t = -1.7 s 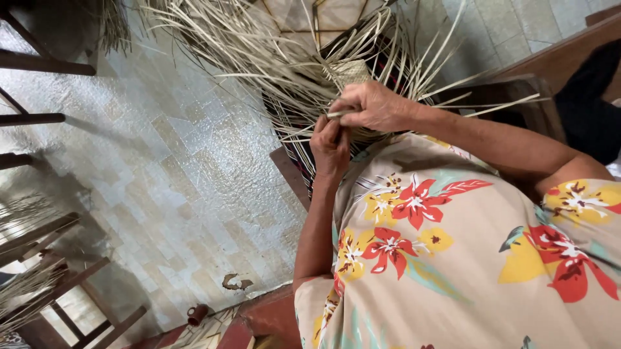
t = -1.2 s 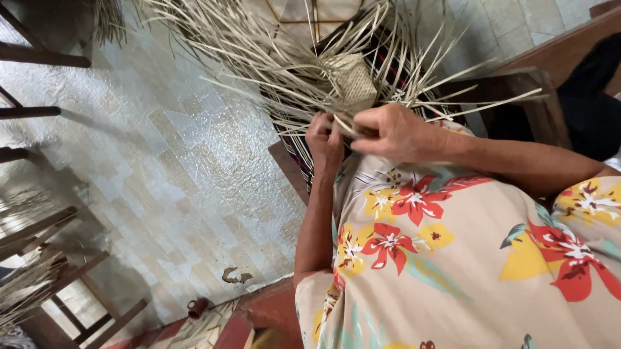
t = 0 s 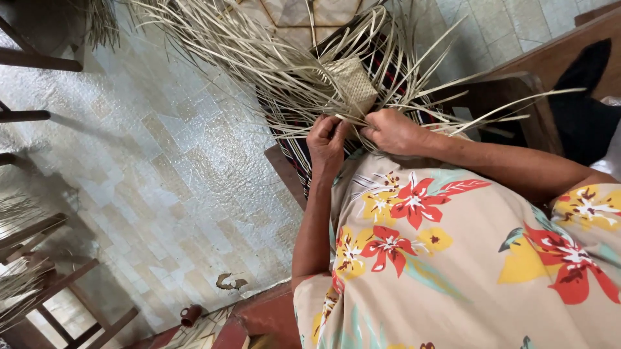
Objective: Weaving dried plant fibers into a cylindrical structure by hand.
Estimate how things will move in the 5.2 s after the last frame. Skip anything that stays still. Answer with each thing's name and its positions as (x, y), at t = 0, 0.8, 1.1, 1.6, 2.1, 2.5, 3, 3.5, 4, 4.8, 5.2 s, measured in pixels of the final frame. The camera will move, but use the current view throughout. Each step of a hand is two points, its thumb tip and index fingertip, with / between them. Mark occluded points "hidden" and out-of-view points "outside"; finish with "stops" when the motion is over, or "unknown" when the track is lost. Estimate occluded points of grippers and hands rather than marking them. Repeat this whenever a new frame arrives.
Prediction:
left hand: (345, 117)/(344, 127) (336, 116)/(337, 125) (341, 117)/(342, 123) (336, 115)/(340, 125) (340, 116)/(340, 125) (338, 110)/(342, 124) (344, 113)/(343, 128) (342, 114)/(339, 125) (254, 77)/(259, 80) (324, 121)/(328, 117) (332, 118)/(338, 119)
right hand: (361, 133)/(370, 135) (339, 123)/(344, 128) (339, 112)/(346, 117) (349, 133)/(382, 131) (356, 131)/(364, 140) (341, 111)/(347, 109) (366, 133)/(374, 125) (365, 146)/(375, 126) (366, 140)/(373, 140) (364, 131)/(382, 129) (361, 134)/(364, 133)

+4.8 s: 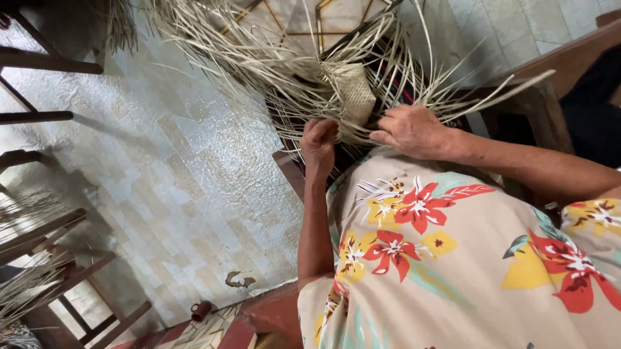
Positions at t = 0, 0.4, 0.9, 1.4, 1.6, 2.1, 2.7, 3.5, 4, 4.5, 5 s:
woven fiber cylinder with loose strands: (353, 94) (355, 93) (348, 84) (345, 81) (347, 81) (344, 82) (351, 90) (349, 89) (349, 91) (353, 91) (349, 84)
left hand: (332, 124)/(336, 120) (340, 121)/(346, 122) (344, 117)/(340, 122) (347, 114)/(341, 122) (341, 114)/(342, 123) (345, 151)/(347, 157) (324, 123)/(319, 133) (334, 124)/(336, 127) (339, 125)/(339, 122) (344, 127)/(346, 129) (342, 126)/(341, 130)
right hand: (371, 134)/(390, 132) (368, 137)/(372, 136) (356, 115)/(348, 114) (343, 117)/(344, 113) (337, 127)/(340, 121) (347, 114)/(347, 108) (345, 131)/(358, 130) (344, 122)/(347, 122) (350, 145)/(355, 143) (356, 131)/(358, 130) (349, 124)/(332, 128)

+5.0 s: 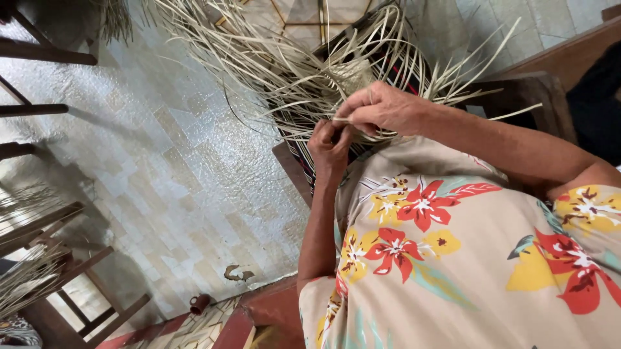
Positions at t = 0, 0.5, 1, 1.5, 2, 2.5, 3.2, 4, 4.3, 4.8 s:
left hand: (346, 123)/(345, 127) (343, 119)/(349, 126) (349, 120)/(350, 131) (353, 121)/(351, 130) (348, 119)/(349, 127) (344, 117)/(343, 134) (356, 116)/(353, 129) (347, 110)/(351, 120) (355, 116)/(351, 123) (350, 111)/(352, 122)
right hand: (354, 122)/(336, 126) (355, 132)/(355, 130) (371, 134)/(385, 136) (353, 129)/(360, 130) (350, 118)/(354, 116) (364, 146)/(389, 142) (368, 121)/(373, 134) (356, 121)/(361, 115) (375, 116)/(375, 114) (386, 182)/(378, 179)

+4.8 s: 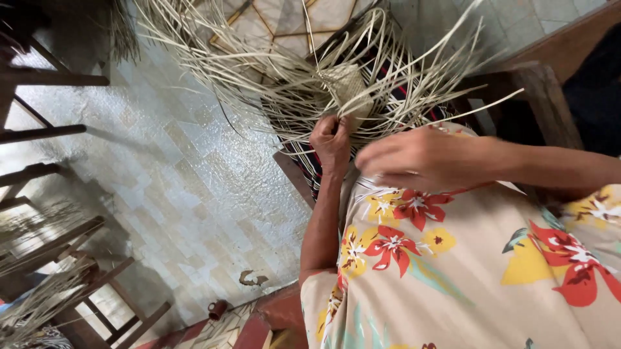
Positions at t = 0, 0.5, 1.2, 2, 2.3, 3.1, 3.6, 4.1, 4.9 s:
woven fiber cylinder with loose strands: (347, 92) (347, 94) (349, 92) (337, 83) (336, 84) (334, 79) (342, 91) (339, 95) (337, 83)
left hand: (342, 114)/(344, 124) (299, 100)/(302, 104) (338, 118)/(337, 121) (344, 111)/(337, 122) (343, 112)/(337, 115) (339, 144)/(340, 147) (325, 119)/(314, 115) (330, 127)/(333, 134) (333, 123)/(336, 129)
right hand: (373, 182)/(366, 179) (367, 134)/(380, 132) (368, 142)/(371, 136) (340, 110)/(336, 112) (338, 116)/(340, 112) (337, 108)/(330, 103) (348, 122)/(348, 123) (346, 130)/(352, 127) (321, 128)/(315, 124)

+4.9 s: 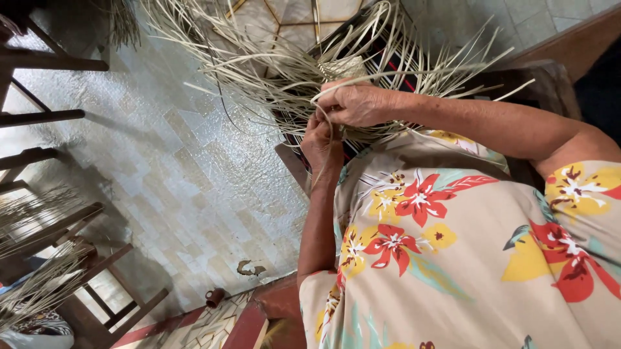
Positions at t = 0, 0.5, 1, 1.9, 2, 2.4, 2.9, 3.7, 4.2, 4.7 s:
right hand: (328, 121)/(322, 116) (360, 141)/(364, 136) (360, 125)/(366, 131) (357, 125)/(365, 124) (353, 123)/(360, 118) (351, 115)/(338, 118) (348, 125)/(352, 121) (359, 123)/(375, 121) (349, 122)/(349, 123) (359, 131)/(370, 126)

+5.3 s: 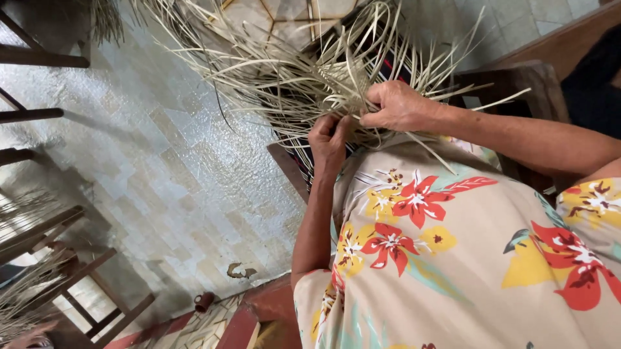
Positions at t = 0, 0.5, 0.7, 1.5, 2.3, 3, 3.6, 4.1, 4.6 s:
woven fiber cylinder with loose strands: (348, 83) (344, 81) (344, 81) (348, 91) (353, 91) (343, 91) (342, 85) (337, 75) (349, 85)
left hand: (343, 116)/(343, 129) (343, 111)/(343, 124) (341, 114)/(342, 116) (346, 111)/(337, 131) (346, 112)/(343, 121) (296, 135)/(290, 134) (340, 113)/(335, 117) (336, 111)/(332, 117) (337, 99)/(336, 118)
right hand: (358, 128)/(375, 124) (345, 117)/(348, 117) (347, 111)/(350, 110) unknown

